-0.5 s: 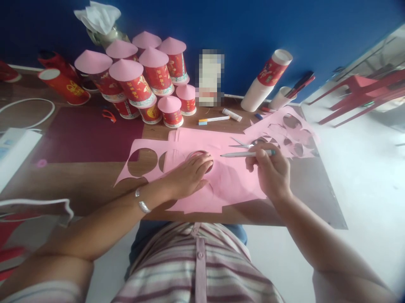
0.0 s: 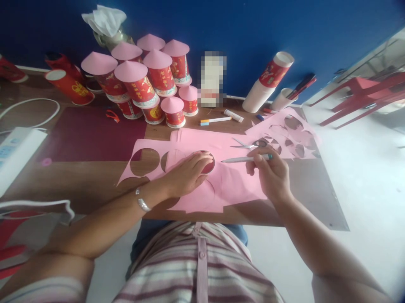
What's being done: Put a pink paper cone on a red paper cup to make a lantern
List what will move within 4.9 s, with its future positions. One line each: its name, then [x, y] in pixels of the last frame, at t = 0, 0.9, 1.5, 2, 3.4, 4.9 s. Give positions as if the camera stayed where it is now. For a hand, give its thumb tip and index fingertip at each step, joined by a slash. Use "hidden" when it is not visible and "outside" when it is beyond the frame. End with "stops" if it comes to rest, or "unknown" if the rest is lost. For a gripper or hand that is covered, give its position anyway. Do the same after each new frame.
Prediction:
white pen: [247, 159] [173, 158] [177, 182] [185, 183] [199, 187] [173, 179]
left hand: [208, 175]/[215, 162] [176, 168]/[180, 169] [175, 183]/[178, 181] [185, 183]/[187, 183] [195, 189]/[198, 184] [171, 181]/[177, 175]
right hand: [254, 154]/[249, 158] [203, 180]/[192, 174] [211, 171]/[195, 150] [208, 170]/[193, 156] stops

